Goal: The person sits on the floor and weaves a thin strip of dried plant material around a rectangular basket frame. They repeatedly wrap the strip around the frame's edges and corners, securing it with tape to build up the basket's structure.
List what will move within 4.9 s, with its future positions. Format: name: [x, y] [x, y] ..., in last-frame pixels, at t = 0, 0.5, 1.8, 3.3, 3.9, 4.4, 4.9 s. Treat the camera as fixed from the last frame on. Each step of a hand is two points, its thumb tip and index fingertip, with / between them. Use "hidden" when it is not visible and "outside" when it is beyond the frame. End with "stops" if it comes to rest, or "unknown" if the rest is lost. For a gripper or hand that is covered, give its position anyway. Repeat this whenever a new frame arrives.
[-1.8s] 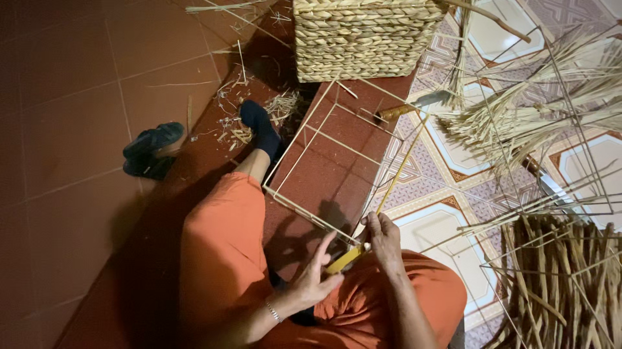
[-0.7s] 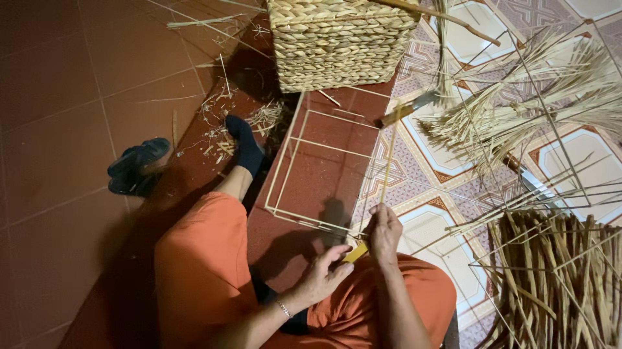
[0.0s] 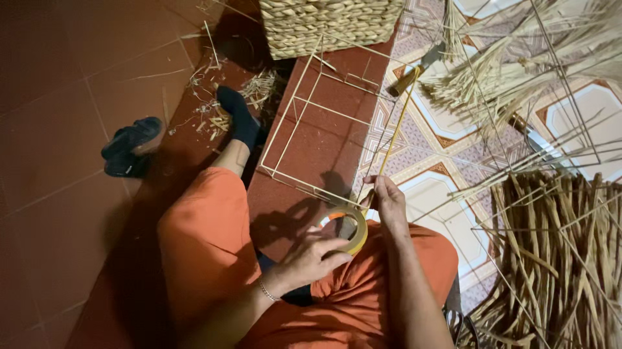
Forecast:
rectangular wire basket frame: [335, 128] [337, 130] [352, 129] [345, 125] [343, 128] [351, 123] [350, 123]
roll of yellow tape: [342, 231] [337, 217] [249, 184] [250, 189] [245, 176] hidden hidden
left hand: [349, 258]/[348, 244] [344, 227]/[341, 220] [276, 187]/[258, 183] [298, 191]/[286, 189] [299, 178]/[286, 178] [303, 173]/[288, 174] [305, 178]/[291, 180]
right hand: [381, 179]/[367, 184] [371, 197]/[364, 186] [391, 211]/[395, 188] [349, 241]/[349, 223] [320, 277]/[308, 273] [351, 229]/[352, 214] [330, 238]/[327, 222]

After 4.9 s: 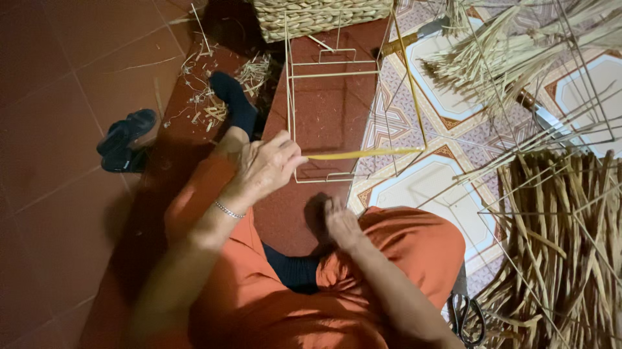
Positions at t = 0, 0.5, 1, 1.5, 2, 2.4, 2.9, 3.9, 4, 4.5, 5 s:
rectangular wire basket frame: [350, 95] [351, 100] [348, 96] [331, 96] [336, 101] [335, 95] [344, 98] [349, 98] [346, 98] stops
roll of yellow tape: hidden hidden [247, 154] [243, 151] [265, 172] [267, 175] [270, 190] [276, 189] stops
left hand: [305, 155]/[292, 156] [307, 156]/[294, 155] [309, 156]/[291, 155] [300, 152]/[285, 154] [306, 173]/[300, 169] [307, 174]/[303, 175] [315, 183]/[308, 184] [318, 185]/[316, 183] stops
right hand: [335, 217]/[331, 202] [350, 192]/[362, 194] [331, 213]/[332, 211] [310, 244]/[310, 245] [182, 75]/[171, 60] [315, 110]/[315, 109] [364, 180]/[359, 185] [388, 169]/[384, 169] [387, 168]/[384, 170] [396, 165]/[389, 161] [409, 152]/[399, 147]

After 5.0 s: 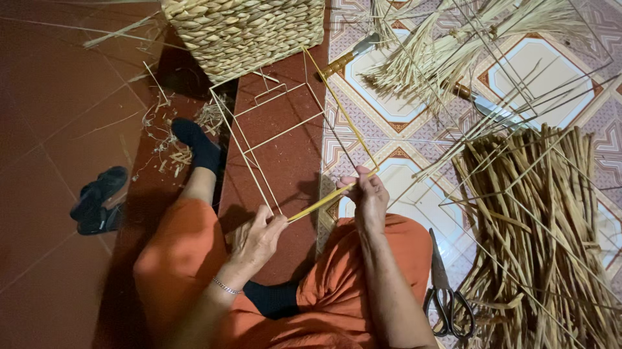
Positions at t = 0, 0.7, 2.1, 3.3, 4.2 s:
roll of yellow tape: [243, 235] [244, 237] [245, 241] [271, 250] [298, 232]
left hand: [284, 225]/[283, 223] [287, 224]/[282, 223] [290, 224]/[284, 225] [306, 238]/[301, 237] [300, 248]/[296, 222]
right hand: [367, 174]/[359, 169] [334, 196]/[334, 199] [316, 209]/[315, 216] [363, 182]/[354, 187] [326, 199]/[322, 204]

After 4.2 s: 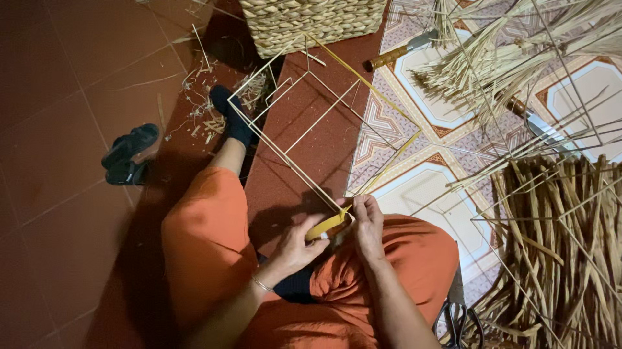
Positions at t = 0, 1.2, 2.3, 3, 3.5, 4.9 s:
rectangular wire basket frame: [326, 124] [334, 129] [355, 129] [354, 127] [353, 130] [345, 145]
roll of yellow tape: [325, 227] [368, 201] [236, 183] [226, 153] [227, 159] [262, 219]
left hand: [325, 243]/[324, 216] [374, 214]/[365, 208] [262, 185]/[255, 184] [266, 162]/[245, 162] [262, 160]/[258, 161] [289, 218]/[276, 220]
right hand: [359, 198]/[353, 203] [402, 202]/[401, 187] [429, 195]/[430, 193] [427, 193]/[429, 192] [428, 194]/[430, 192] [417, 174]/[419, 171]

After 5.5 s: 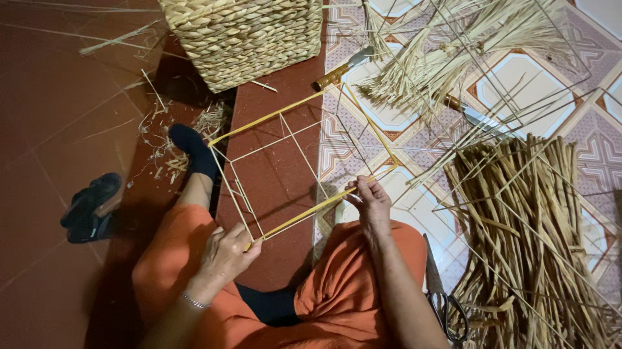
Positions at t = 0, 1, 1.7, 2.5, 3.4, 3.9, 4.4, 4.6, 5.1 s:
right hand: [362, 181]/[358, 183] [380, 173]/[380, 171] [345, 190]/[345, 179] [342, 193]/[341, 195] [341, 190]/[343, 179] [329, 204]/[324, 207] [316, 207]/[309, 204] stops

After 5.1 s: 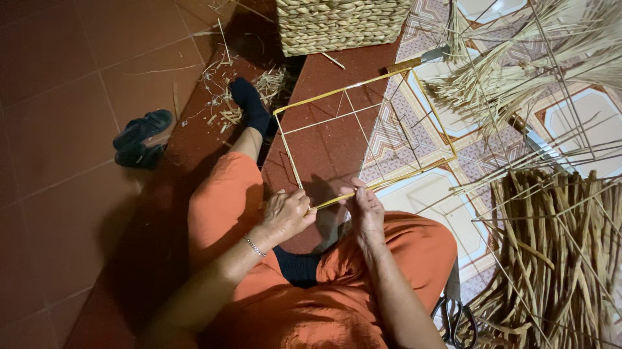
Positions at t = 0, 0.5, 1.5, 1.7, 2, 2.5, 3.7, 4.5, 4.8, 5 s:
rectangular wire basket frame: [363, 136] [362, 136] [366, 137] [365, 138] [361, 139] [341, 143] [341, 136] [352, 129] [356, 128] [358, 128]
roll of yellow tape: [285, 211] [285, 214] [292, 213] [300, 221] [292, 219] [313, 237] [319, 233] [353, 209] [335, 205] [302, 196]
left hand: [313, 210]/[302, 209] [311, 207]/[302, 205] [320, 209]/[317, 203] [321, 208]/[318, 208] [318, 209]/[311, 213] [338, 224]/[336, 226] [322, 259]/[319, 242] [364, 217]/[360, 209] [348, 209]/[337, 209] [322, 195]/[320, 201]
right hand: [362, 190]/[353, 183] [348, 193]/[347, 191] [349, 193]/[348, 182] [363, 190]/[358, 186] [375, 183]/[368, 184] [383, 168]/[371, 169] [357, 199]/[351, 207] [380, 215]/[377, 208] [385, 211]/[384, 204] [387, 208]/[386, 203]

